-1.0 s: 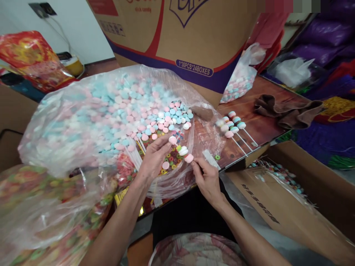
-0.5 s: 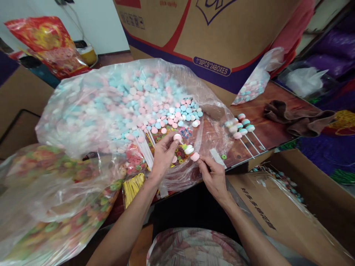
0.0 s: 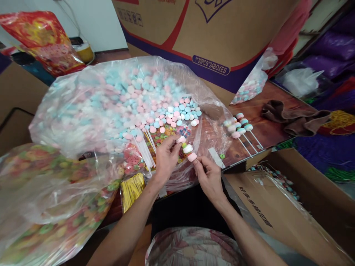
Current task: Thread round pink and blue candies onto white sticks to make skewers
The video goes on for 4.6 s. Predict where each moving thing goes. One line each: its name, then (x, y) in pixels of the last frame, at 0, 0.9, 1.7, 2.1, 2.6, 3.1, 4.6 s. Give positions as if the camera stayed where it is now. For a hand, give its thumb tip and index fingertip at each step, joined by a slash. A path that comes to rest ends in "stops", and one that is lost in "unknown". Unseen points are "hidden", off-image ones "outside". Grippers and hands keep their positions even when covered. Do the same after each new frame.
skewer with pink and white candies: (188, 150) (191, 149) (256, 117) (268, 121) stops
round pink candy: (181, 140) (185, 141) (254, 109) (262, 116) stops
white skewer stick: hidden hidden hidden (150, 146) (150, 139) (190, 140) (187, 145)
left hand: (181, 143)/(183, 138) (186, 144)/(186, 141) (165, 135)/(165, 138) (132, 138)/(148, 148) (131, 139)/(139, 138) (149, 132)/(153, 130) (165, 134)/(170, 131)
right hand: (196, 159)/(196, 169) (197, 158)/(196, 167) (261, 135)/(258, 131) (194, 151)/(197, 160) (157, 148)/(154, 147) (197, 150)/(197, 153) (193, 154)/(187, 150)

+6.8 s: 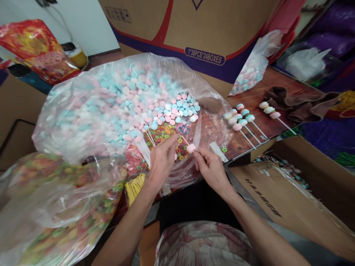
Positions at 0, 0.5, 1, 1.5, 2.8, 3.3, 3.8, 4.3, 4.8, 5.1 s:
white skewer stick: (189, 146) (189, 147) (188, 148) (187, 149) (181, 150) (202, 141) (198, 143) (196, 146) stops
round pink candy: (191, 149) (192, 150) (191, 150) (190, 151) (186, 155) (204, 145) (201, 146) (200, 150) stops
red and green ring candy: hidden hidden hidden (168, 138) (184, 152) (202, 140) (199, 143) (197, 146) stops
left hand: (177, 143)/(183, 137) (171, 139)/(174, 137) (176, 142)/(178, 141) (172, 137)/(172, 139) (188, 149)/(177, 141) (179, 136)/(179, 135) (167, 130)/(160, 130) (100, 156)/(97, 155) (107, 164)/(113, 164) (125, 154)/(123, 147)
right hand: (194, 153)/(196, 164) (196, 155)/(199, 167) (196, 156)/(199, 168) (195, 156)/(197, 169) (188, 158)/(189, 168) (207, 149)/(207, 160) (204, 151)/(203, 160) (202, 156)/(200, 161) stops

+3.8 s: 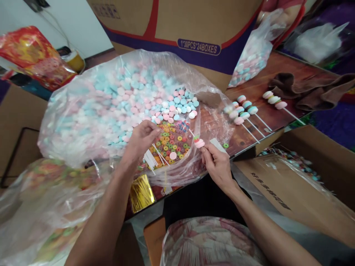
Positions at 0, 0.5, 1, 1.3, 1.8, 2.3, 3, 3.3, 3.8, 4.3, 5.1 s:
white skewer stick: (197, 140) (195, 144) (194, 145) (194, 145) (192, 144) (193, 143) (192, 145) (191, 145) (190, 144) stops
red and green ring candy: (197, 140) (195, 144) (194, 145) (194, 145) (193, 145) (194, 144) (193, 145) (192, 145) (191, 144) stops
round blue and white candy: hidden hidden hidden hidden hidden hidden hidden hidden hidden (172, 110) (179, 129)
left hand: (163, 130)/(156, 131) (97, 161)/(94, 160) (107, 168)/(112, 167) (122, 157)/(122, 149) (114, 153)/(118, 148) (162, 143)/(165, 144) (163, 141)/(167, 134) (163, 130)/(166, 128) (171, 120)/(171, 119) (173, 118)/(178, 121) (186, 133)/(184, 126)
right hand: (203, 149)/(203, 158) (201, 154)/(200, 159) (200, 155)/(199, 158) (200, 154)/(199, 159) (201, 153)/(198, 157) (200, 153)/(197, 155) (201, 152)/(196, 155) (200, 152)/(195, 154) (200, 152)/(196, 155) (200, 153)/(196, 155) (197, 150)/(198, 160)

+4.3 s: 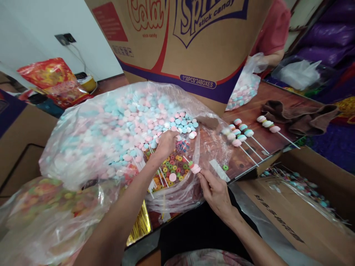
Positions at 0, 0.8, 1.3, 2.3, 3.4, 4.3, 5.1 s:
round blue and white candy: (174, 130) (181, 150) (186, 154) (192, 161) (193, 157) (184, 164) (184, 163)
left hand: (175, 138)/(180, 140) (187, 154)/(186, 147) (186, 156)/(190, 152) (194, 163)/(195, 155) (189, 170)/(194, 170) (179, 160)/(174, 155) (175, 157)/(172, 154)
right hand: (201, 175)/(197, 178) (199, 172)/(199, 183) (199, 172)/(199, 181) (200, 168)/(202, 182) (209, 174)/(203, 176) (201, 178)/(197, 180) (201, 178)/(197, 178)

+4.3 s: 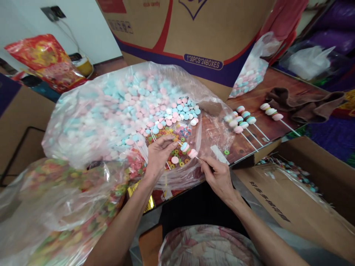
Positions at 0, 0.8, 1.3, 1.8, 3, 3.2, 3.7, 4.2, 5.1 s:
white skewer stick: (189, 151) (189, 150) (199, 147) (196, 146) (191, 149) (191, 149) (200, 148) stops
round pink candy: (193, 154) (193, 153) (203, 151) (199, 150) (195, 152) (195, 152) (203, 151) stops
red and green ring candy: (189, 151) (189, 150) (199, 147) (196, 146) (191, 149) (191, 149) (200, 148) stops
round blue and white candy: (185, 147) (185, 146) (195, 143) (192, 141) (187, 146) (187, 146) (197, 145) (198, 141) (196, 142)
orange ring candy: (176, 140) (178, 142) (191, 139) (188, 138) (183, 143) (182, 143) (194, 142) (194, 138) (193, 139)
left hand: (180, 142)/(175, 138) (176, 140)/(174, 137) (117, 163)/(116, 156) unknown
right hand: (201, 160)/(197, 162) (202, 160)/(197, 161) (206, 159)/(205, 157) (205, 157)/(202, 157) (203, 158)/(199, 159) (203, 158)/(199, 159) (208, 156)/(203, 159) (209, 155)/(204, 156) (208, 155)/(203, 155)

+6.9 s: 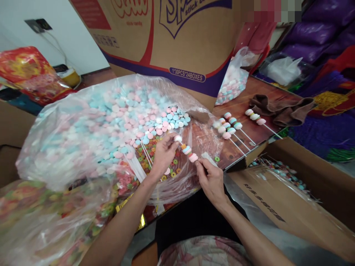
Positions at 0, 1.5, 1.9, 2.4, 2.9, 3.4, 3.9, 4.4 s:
skewer with pink and white candies: (255, 117) (255, 117) (255, 117) (255, 117) (254, 116) (239, 119) stops
round pink candy: (249, 112) (249, 112) (249, 112) (249, 112) (249, 111) (234, 113) (231, 113) (231, 113)
white skewer stick: (190, 154) (191, 154) (188, 152) (242, 120) (238, 122) stops
round pink candy: (193, 157) (194, 157) (192, 156) (245, 122) (241, 124) stops
round blue and white candy: (187, 150) (189, 151) (186, 149) (239, 116) (236, 119) stops
round pale pink and white candy: (178, 138) (187, 145) (183, 142) (237, 110) (232, 114) stops
white skewer stick: (148, 154) (148, 154) (148, 154) (148, 154) (148, 154) (148, 154) (141, 150) (156, 154)
right hand: (198, 162)/(195, 168) (199, 162)/(197, 169) (203, 158)/(197, 165) (252, 124)/(246, 125) (267, 126)/(265, 126) (238, 130)/(234, 130) (152, 160)/(147, 158) (171, 164)/(163, 161)

